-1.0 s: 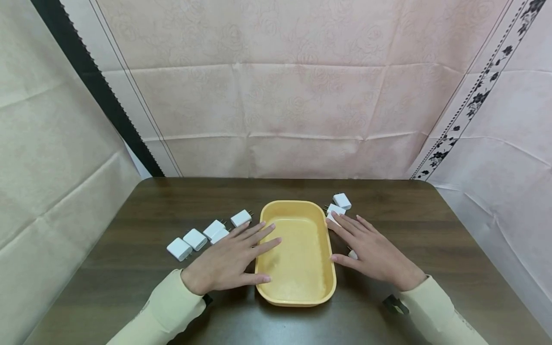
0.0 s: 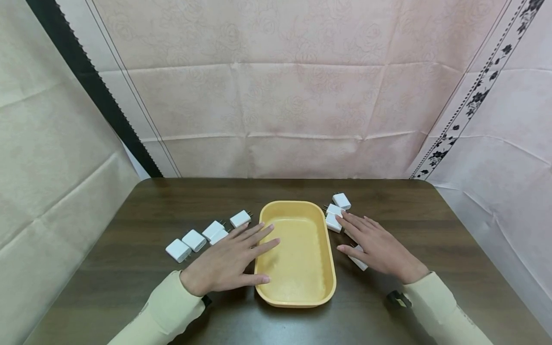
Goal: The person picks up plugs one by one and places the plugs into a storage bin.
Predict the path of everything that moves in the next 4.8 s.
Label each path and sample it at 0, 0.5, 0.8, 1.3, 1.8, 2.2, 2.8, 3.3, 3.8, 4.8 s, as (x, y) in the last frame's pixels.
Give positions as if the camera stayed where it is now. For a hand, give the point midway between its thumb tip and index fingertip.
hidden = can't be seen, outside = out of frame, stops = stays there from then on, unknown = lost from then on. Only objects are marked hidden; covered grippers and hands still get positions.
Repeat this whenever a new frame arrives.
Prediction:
white plug adapter: (350, 235) (350, 235) (350, 235) (350, 235) (354, 230) (355, 230) (358, 229) (354, 224) (342, 228) (326, 243)
left hand: (272, 260) (268, 256) (266, 255) (264, 251) stops
right hand: (336, 233) (342, 231) (345, 231) (350, 232) (351, 231) (352, 231) (356, 230) (351, 224) (338, 227) (322, 245)

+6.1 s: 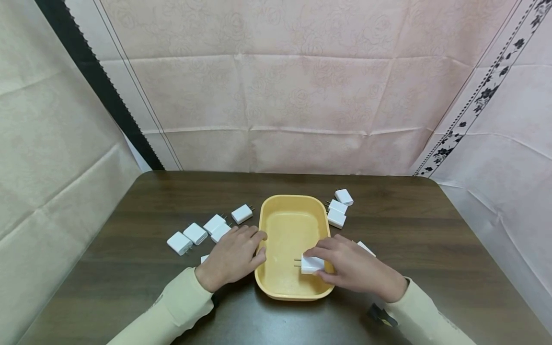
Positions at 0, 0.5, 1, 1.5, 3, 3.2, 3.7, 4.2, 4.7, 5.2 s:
white plug adapter: (312, 265) (310, 266) (309, 271) (309, 273) (312, 276) stops
right hand: (310, 265) (308, 269) (307, 275) (309, 278) (308, 279) (307, 281) (306, 281) (307, 280) (311, 265) (320, 234)

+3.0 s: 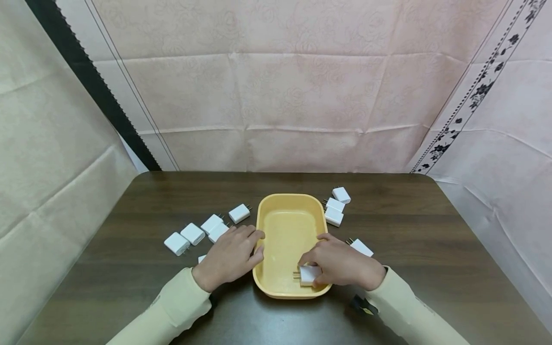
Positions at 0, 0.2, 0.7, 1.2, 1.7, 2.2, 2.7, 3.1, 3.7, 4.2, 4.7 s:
right hand: (305, 278) (305, 279) (304, 280) (305, 278) (308, 264) (317, 233) (331, 220) (335, 221) (341, 237) (346, 245) (348, 252)

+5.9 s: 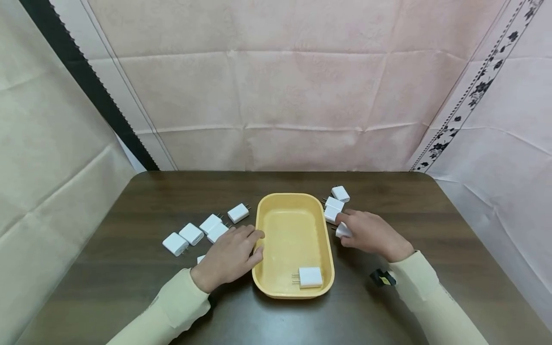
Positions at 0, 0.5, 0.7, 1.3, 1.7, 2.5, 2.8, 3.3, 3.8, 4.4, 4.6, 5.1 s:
white plug adapter: (344, 231) (341, 227) (340, 226) (338, 224) (336, 223) (329, 228) (327, 229) (326, 231) (325, 232) (322, 236) (321, 238) (316, 244)
right hand: (340, 233) (336, 226) (334, 225) (332, 222) (328, 222) (318, 229) (316, 230) (315, 231) (314, 232) (310, 236) (310, 237) (305, 244)

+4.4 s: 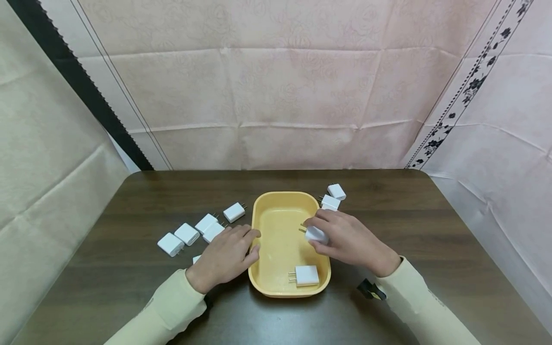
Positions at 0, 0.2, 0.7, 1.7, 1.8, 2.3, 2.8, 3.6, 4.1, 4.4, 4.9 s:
white plug adapter: (317, 235) (315, 236) (310, 243) (305, 250) (304, 250) (304, 251) (306, 254) (305, 257) stops
right hand: (306, 235) (305, 236) (300, 243) (296, 252) (296, 252) (296, 252) (298, 256) (299, 259) stops

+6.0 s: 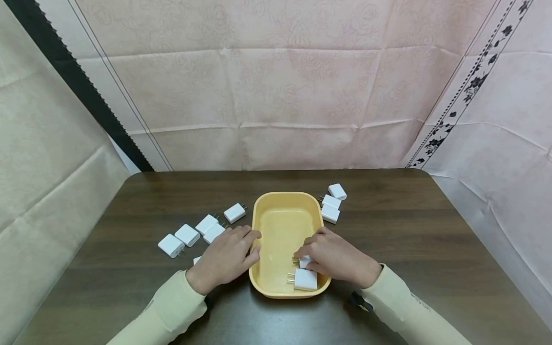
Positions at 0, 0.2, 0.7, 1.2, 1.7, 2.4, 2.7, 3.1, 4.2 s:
right hand: (300, 264) (299, 265) (299, 265) (299, 266) (298, 266) (298, 264) (298, 262) (297, 256) (305, 232)

